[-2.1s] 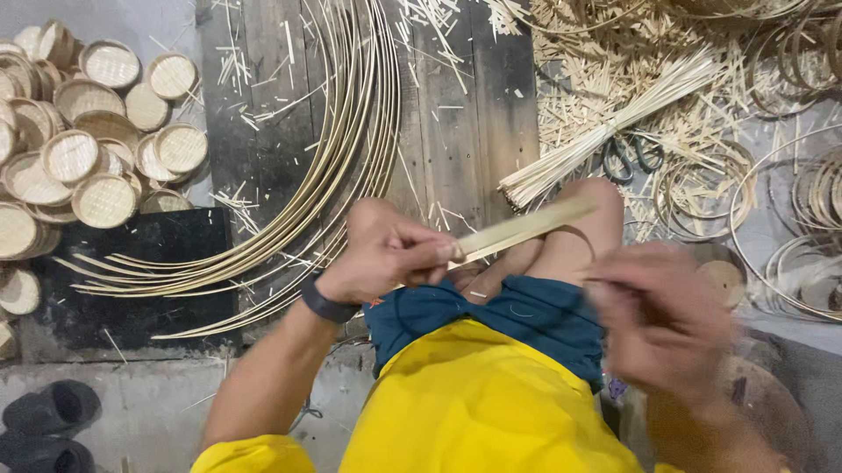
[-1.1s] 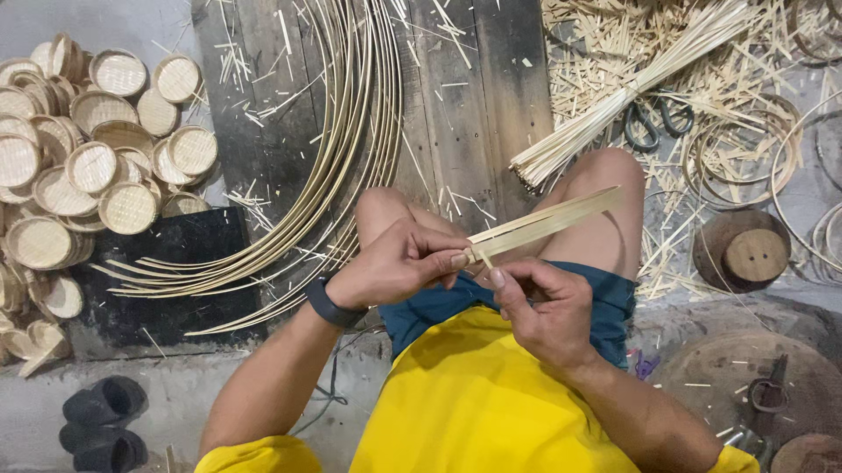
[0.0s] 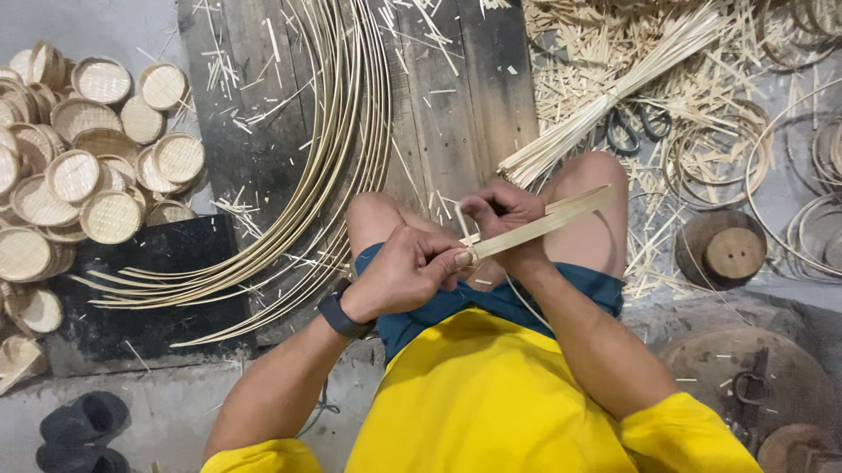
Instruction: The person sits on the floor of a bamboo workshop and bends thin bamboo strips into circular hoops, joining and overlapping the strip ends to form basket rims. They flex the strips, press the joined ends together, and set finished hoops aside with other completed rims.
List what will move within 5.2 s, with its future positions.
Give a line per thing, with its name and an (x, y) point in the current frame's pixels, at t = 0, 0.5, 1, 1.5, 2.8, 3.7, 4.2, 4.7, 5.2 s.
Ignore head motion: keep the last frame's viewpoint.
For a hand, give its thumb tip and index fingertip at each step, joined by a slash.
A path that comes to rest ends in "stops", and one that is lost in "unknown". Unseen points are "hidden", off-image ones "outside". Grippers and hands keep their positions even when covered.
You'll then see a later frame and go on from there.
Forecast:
bamboo hoop: (507, 239) (489, 235) (497, 216) (499, 222) (453, 167) (464, 167) (493, 173) (512, 132) (511, 254)
thin bamboo binding strip: (507, 279) (470, 212) (479, 239) (423, 120) (347, 143) (374, 155) hidden hidden hidden
left hand: (467, 255)/(466, 270) (470, 242)/(474, 250) (460, 211)/(464, 223) (459, 241)/(470, 242) (447, 219)/(456, 214) (453, 225)/(461, 214) (449, 214)/(447, 186) (451, 194)/(442, 167) (456, 200)/(460, 198)
right hand: (465, 206)/(471, 208) (495, 249)/(501, 226) (516, 254)/(513, 268) (438, 164)/(429, 181) (465, 219)/(452, 198) (461, 230)/(456, 209) (480, 215)/(480, 210) (443, 183)/(428, 170) (452, 187)/(450, 181)

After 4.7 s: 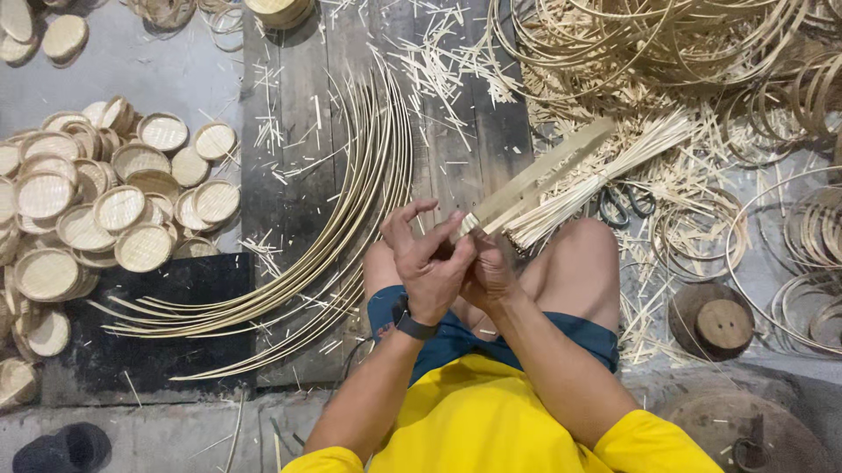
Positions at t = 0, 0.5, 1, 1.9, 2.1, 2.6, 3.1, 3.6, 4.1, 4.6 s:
bamboo hoop: (520, 194) (514, 307) (518, 334) (376, 328) (403, 325) (533, 230) (488, 241) (488, 250) (485, 251) (537, 242)
thin bamboo binding strip: hidden hidden hidden (448, 205) (426, 190) (318, 138) (509, 308) (507, 336) (509, 310) (483, 307)
left hand: (465, 243)/(459, 218) (465, 254)/(469, 253) (469, 227)/(471, 233) (481, 233)/(483, 252) (487, 228)/(484, 251) (414, 176)/(411, 180) (446, 218)/(445, 206) (453, 236)/(452, 223) (454, 243)/(455, 224) (443, 232)/(440, 238)
right hand: (458, 234)/(444, 222) (463, 242)/(461, 237) (487, 235)/(486, 227) (494, 250)/(501, 249) (495, 255)/(500, 254) (612, 205)/(592, 215) (515, 222)/(500, 244) (466, 235)/(467, 260) (481, 278)/(497, 300) (469, 167)/(461, 161)

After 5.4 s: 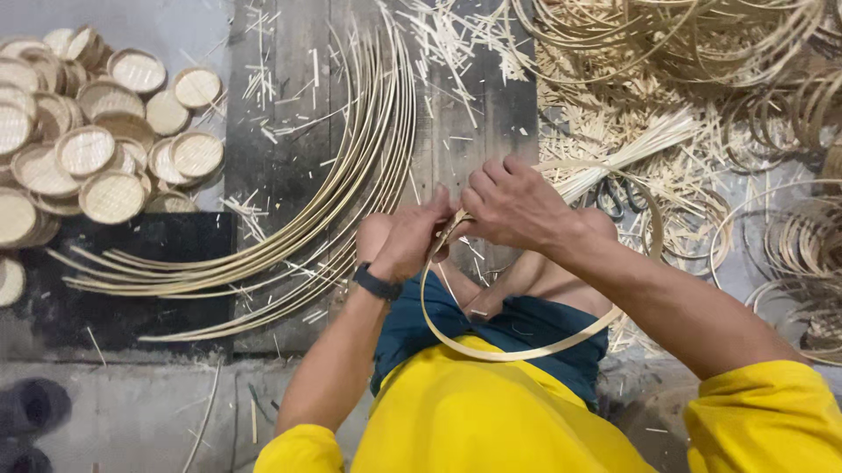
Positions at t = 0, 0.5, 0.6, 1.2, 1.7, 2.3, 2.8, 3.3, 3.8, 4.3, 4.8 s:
bamboo hoop: (542, 259) (534, 260) (534, 260) (544, 265) (514, 241) (491, 208) (487, 195) (498, 228) (490, 209) (493, 148) (490, 149)
thin bamboo binding strip: (445, 279) (444, 283) (444, 283) (443, 278) (444, 250) stops
left hand: (440, 191)/(462, 218) (415, 189)/(460, 234) (416, 187)/(451, 236) (427, 183)/(462, 226) (413, 192)/(416, 221) (367, 165)/(386, 181) (358, 152)/(363, 179) (380, 146)/(377, 170) (365, 124)/(364, 153) (345, 147)/(366, 173) (340, 153)/(363, 180)
right hand: (454, 229)/(479, 194) (441, 245)/(462, 212) (444, 241)/(463, 213) (458, 219)/(487, 195) (546, 148)/(567, 175) (622, 164)/(586, 171) (625, 156)/(593, 175) (631, 160)/(609, 188) (640, 163)/(626, 200) (648, 167)/(607, 172) (651, 181)/(606, 181)

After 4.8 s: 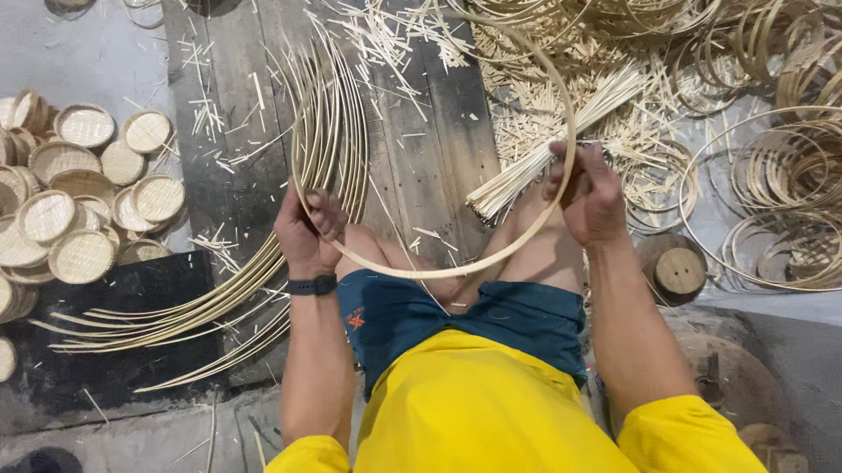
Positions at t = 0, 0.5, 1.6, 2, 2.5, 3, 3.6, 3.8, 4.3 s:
bamboo hoop: (433, 145) (480, 209) (436, 181) (442, 200) (443, 214) (461, 211) hidden hidden hidden
left hand: (288, 175)/(315, 198) (398, 249)/(408, 233) (299, 206)/(321, 215) (303, 204)/(322, 226) (303, 196)/(316, 224) (334, 214)/(350, 213) (312, 239)/(301, 236) (316, 249)/(286, 231) (325, 261)/(317, 260)
right hand: (595, 147)/(555, 154) (585, 177)/(571, 165) (568, 168)/(541, 170) (580, 149)/(551, 176) (571, 152)/(569, 197) (565, 205)/(557, 209) (597, 196)/(587, 197) (525, 242)/(526, 246) (521, 242)/(527, 247)

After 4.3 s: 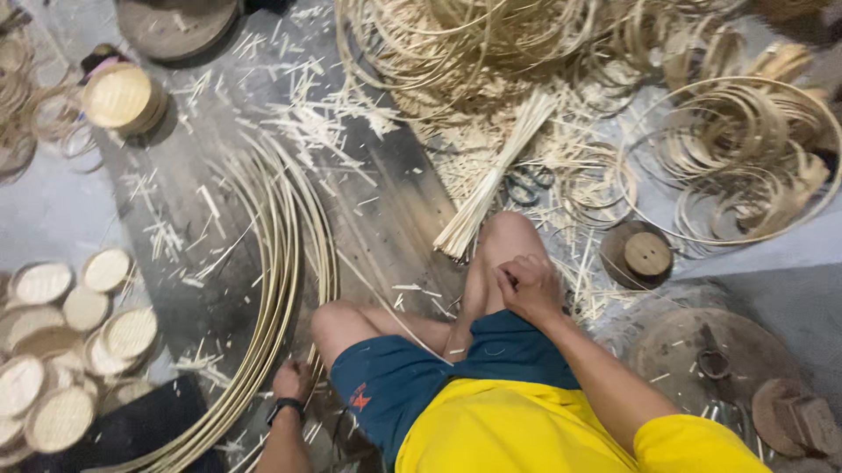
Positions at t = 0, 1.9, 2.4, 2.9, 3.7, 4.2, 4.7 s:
long flat bamboo strip: hidden (387, 317) (458, 308) (432, 321) (420, 321) (425, 317) (437, 312)
left hand: (316, 347)/(308, 348) (356, 350)/(346, 331) outside (198, 401)/(206, 393) (393, 294)/(404, 308) (411, 297)/(422, 307) (420, 316)/(430, 314)

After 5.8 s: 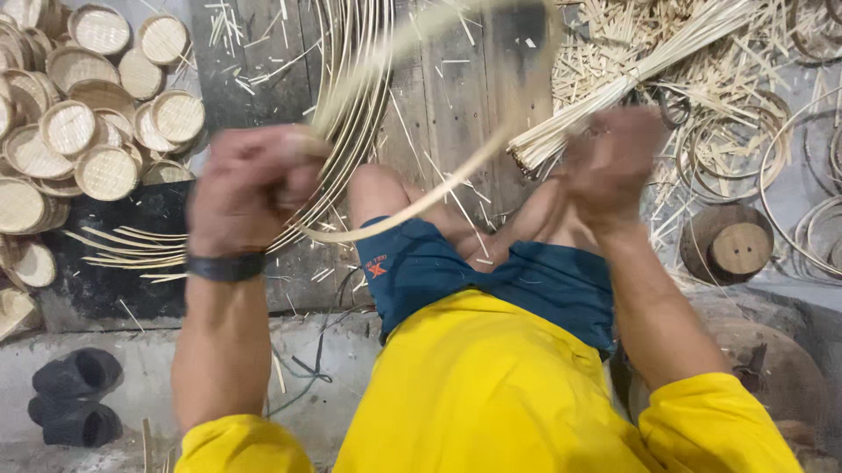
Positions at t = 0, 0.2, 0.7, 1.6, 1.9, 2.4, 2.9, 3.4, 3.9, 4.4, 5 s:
thin bamboo binding strip: (460, 209) (456, 204) (460, 214) (473, 249) (465, 256) (471, 260) (474, 248) (445, 190) (338, 123) (464, 229) hidden
long flat bamboo strip: (421, 118) (384, 95) (426, 157) (504, 210) (507, 212) (514, 216) (515, 214) (516, 203) (517, 196) (518, 212) (455, 148)
left hand: (299, 138)/(326, 146) (224, 147)/(260, 156) (330, 181)/(353, 186) (449, 229)/(469, 222) (454, 231)/(479, 224) (468, 231)/(475, 246) (471, 230)/(460, 252) (470, 217)/(485, 214) (469, 214)/(477, 221) (477, 229)/(479, 243) (458, 200)/(469, 187)
right hand: (541, 144)/(559, 141) (477, 239)/(475, 231) (542, 205)/(535, 192) (497, 271)/(502, 287) (494, 277)/(506, 295) (505, 278)/(507, 296) (500, 242)/(498, 243) (512, 221)/(521, 209) (465, 199)/(461, 192) (496, 129)/(501, 159) (474, 192)/(463, 179)

